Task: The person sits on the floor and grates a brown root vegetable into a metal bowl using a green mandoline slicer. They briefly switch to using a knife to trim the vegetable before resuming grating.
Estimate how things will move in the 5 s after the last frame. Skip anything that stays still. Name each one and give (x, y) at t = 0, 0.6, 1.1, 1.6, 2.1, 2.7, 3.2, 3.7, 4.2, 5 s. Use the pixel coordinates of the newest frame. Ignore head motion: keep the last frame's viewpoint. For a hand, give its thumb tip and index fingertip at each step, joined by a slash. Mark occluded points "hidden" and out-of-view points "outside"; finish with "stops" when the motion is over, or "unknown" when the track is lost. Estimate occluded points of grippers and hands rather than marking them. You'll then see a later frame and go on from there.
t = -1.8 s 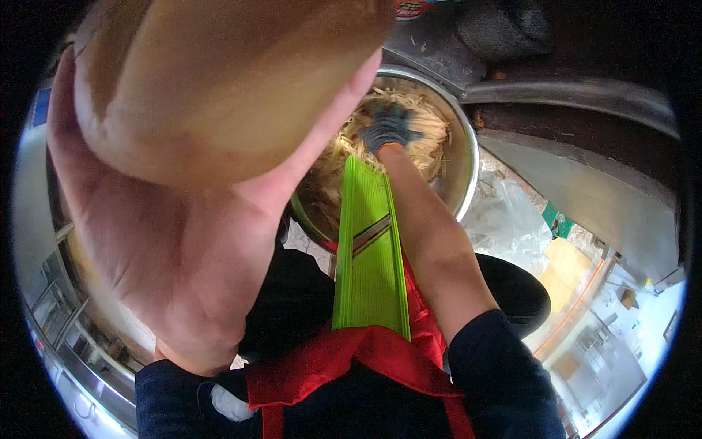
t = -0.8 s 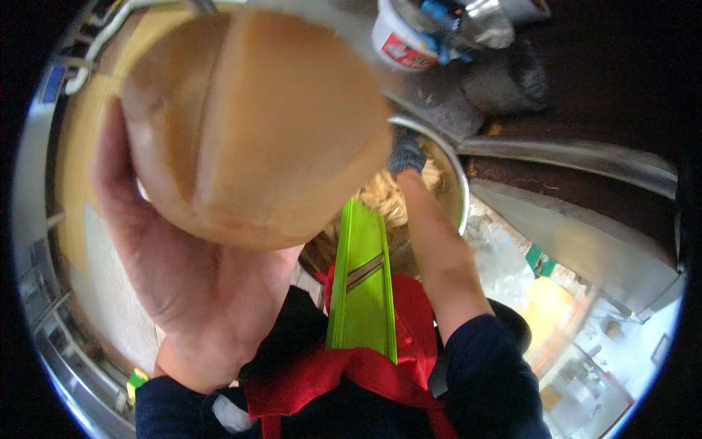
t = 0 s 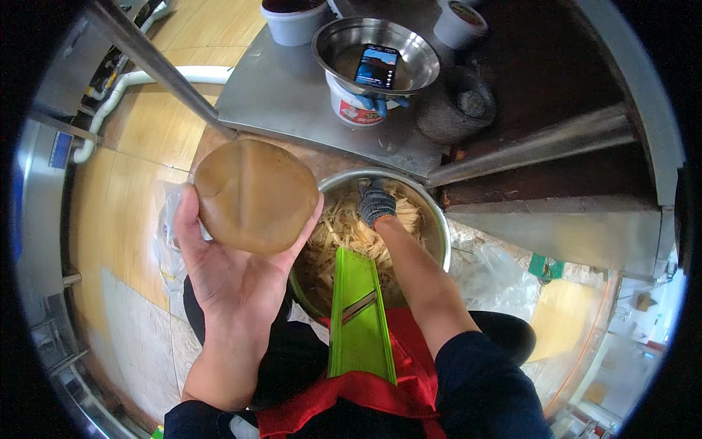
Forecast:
round brown root vegetable: (256, 195) (311, 195) (317, 192) (377, 235) (455, 279) (513, 279) (467, 274) (473, 292) (484, 283) (437, 327)
green mandoline slicer: (360, 313) (360, 313) (360, 313) (360, 313) (361, 317) (418, 291) (409, 263) (413, 260) (430, 295) (426, 277)
small vegetable scrap: hidden (561, 305) (517, 316) hidden hidden hidden hidden hidden hidden hidden
left hand: (185, 190)/(239, 157) (289, 182)/(305, 162) (301, 175)/(310, 157) (361, 214)/(376, 201) (363, 272)/(347, 255) (421, 271)/(421, 245) (410, 245)/(404, 227) (405, 229)/(418, 236) (406, 332)/(416, 307) (423, 339)/(428, 319)
right hand: (364, 195)/(364, 184) (559, 318)/(562, 308) (516, 335)/(509, 335) (513, 337)/(528, 309) (477, 297)/(465, 260) (535, 303)/(517, 264) (486, 292)/(470, 266) (494, 311)/(474, 279) (508, 303)/(489, 270) (433, 328)/(446, 302)

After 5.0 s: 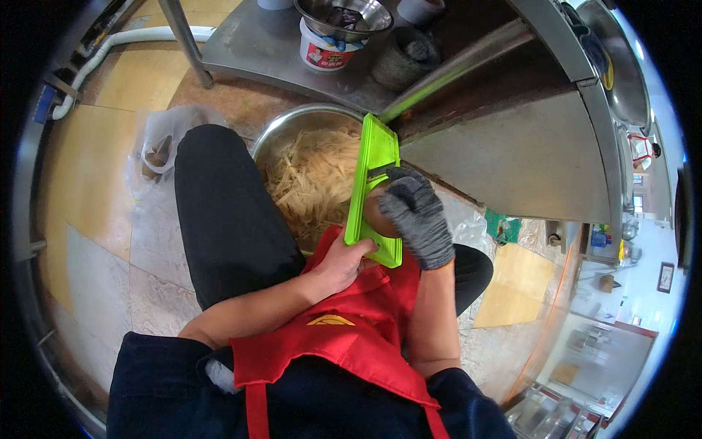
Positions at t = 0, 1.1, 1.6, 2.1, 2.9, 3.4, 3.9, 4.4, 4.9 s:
round brown root vegetable: (384, 210) (385, 188) (407, 180) (430, 186) (390, 128) (391, 138) (374, 181) (368, 202) (384, 143)
green mandoline slicer: (373, 189) (367, 184) (371, 183) (370, 183) (369, 187) (367, 191) (360, 194) (366, 188) (365, 189)
left hand: (374, 245)/(377, 228) (365, 245)/(364, 229) (366, 237)/(368, 217) (365, 232)/(366, 217) (359, 248)/(356, 224) (357, 254)/(353, 230) (350, 256)/(348, 230) (352, 261)/(347, 234) (355, 250)/(353, 227)
right hand: (380, 209)/(390, 186) (365, 207)/(415, 170) (426, 193)/(434, 166) (455, 187)/(451, 168) (377, 135)/(401, 117) (376, 145)/(399, 122) (359, 196)/(384, 161) (353, 228)/(385, 183) (372, 147)/(397, 126)

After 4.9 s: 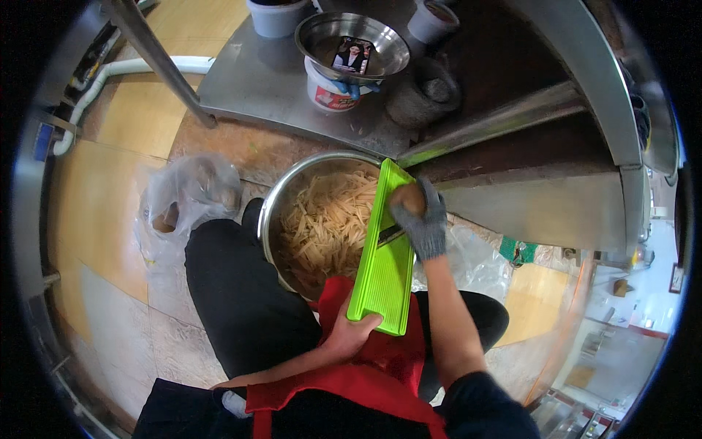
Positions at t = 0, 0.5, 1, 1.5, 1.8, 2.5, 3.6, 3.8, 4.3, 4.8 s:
round brown root vegetable: (408, 202) (414, 179) (397, 240) (400, 280) (411, 188) (411, 180) (390, 290) (404, 208) (426, 245) (409, 268)
right hand: (396, 206)/(422, 182) (400, 185)/(424, 163) (380, 250)/(398, 218) (383, 302)/(417, 260) (398, 193)/(421, 174) (397, 187)/(422, 166) (374, 314)/(405, 268) (394, 212)/(415, 189) (451, 239)/(444, 224) (421, 267)/(436, 246)

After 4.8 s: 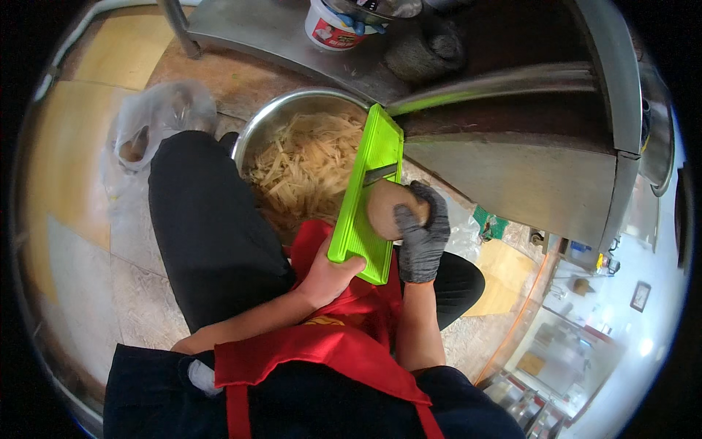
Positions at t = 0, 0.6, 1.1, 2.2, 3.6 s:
round brown root vegetable: (393, 209) (386, 225) (396, 138) (394, 134) (403, 156)
right hand: (406, 208)/(422, 189) (392, 219)/(412, 199) (400, 123)/(411, 113) (398, 119)/(406, 113) (407, 145)/(419, 132)

